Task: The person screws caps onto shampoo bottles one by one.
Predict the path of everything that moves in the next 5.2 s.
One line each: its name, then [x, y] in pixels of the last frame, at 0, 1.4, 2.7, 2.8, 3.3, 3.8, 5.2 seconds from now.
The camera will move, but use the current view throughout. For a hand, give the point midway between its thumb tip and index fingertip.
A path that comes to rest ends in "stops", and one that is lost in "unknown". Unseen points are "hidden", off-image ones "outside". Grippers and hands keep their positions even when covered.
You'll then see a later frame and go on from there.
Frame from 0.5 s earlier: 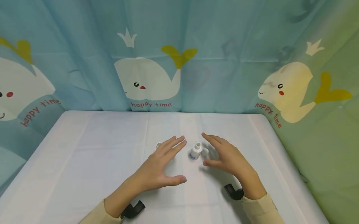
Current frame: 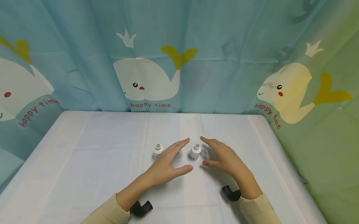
small white shampoo bottle with blue label: [195, 152] [196, 153] [188, 155] [187, 156] [183, 153] [183, 158] [183, 160]
white screw cap: [204, 153] [206, 154] [202, 148] [202, 148] [199, 149] [195, 152] [195, 155]
left hand: [192, 153] [198, 152] [191, 156] [190, 156] [187, 155] [188, 159] [189, 161]
right hand: [202, 151] [205, 158] [201, 150] [201, 149] [200, 151] [197, 154] [195, 158]

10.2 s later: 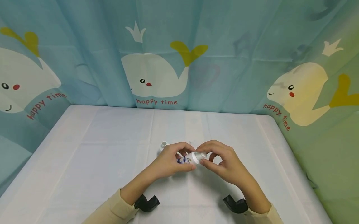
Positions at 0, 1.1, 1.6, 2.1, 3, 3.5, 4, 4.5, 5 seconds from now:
small white shampoo bottle with blue label: [187, 159] [188, 159] [188, 159] [188, 159] [188, 158] [190, 159] [193, 160] [200, 148] [208, 148]
white screw cap: [201, 156] [201, 156] [202, 156] [202, 156] [202, 156] [202, 156] [205, 153] [205, 140] [211, 143]
left hand: [196, 161] [196, 161] [196, 160] [196, 160] [196, 160] [197, 161] [199, 160] [202, 149] [210, 147]
right hand: [199, 158] [199, 159] [200, 158] [199, 158] [198, 159] [199, 160] [201, 156] [207, 150] [211, 148]

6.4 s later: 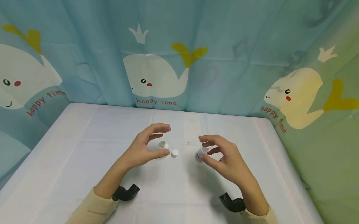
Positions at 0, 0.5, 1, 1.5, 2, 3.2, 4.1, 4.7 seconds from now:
left hand: [170, 139] [159, 140] [164, 146] [164, 148] [164, 144] [171, 153] stops
right hand: [200, 148] [173, 144] [171, 157] [174, 160] [174, 148] [173, 146] [173, 149] [173, 150]

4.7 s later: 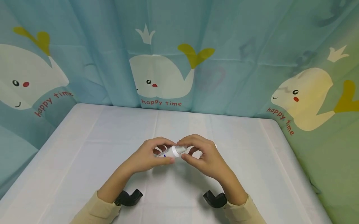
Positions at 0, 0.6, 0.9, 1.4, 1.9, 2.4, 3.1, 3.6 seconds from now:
small white shampoo bottle with blue label: [169, 153] [170, 153] [170, 154] [170, 153] [171, 156] [171, 157] [170, 145] [167, 145]
white screw cap: [181, 149] [182, 149] [181, 150] [181, 148] [182, 149] [184, 152] [172, 137] [167, 138]
left hand: [175, 154] [176, 155] [175, 155] [175, 155] [177, 156] [177, 159] [171, 144] [169, 144]
right hand: [179, 151] [179, 149] [181, 151] [179, 151] [180, 152] [181, 155] [179, 144] [173, 150]

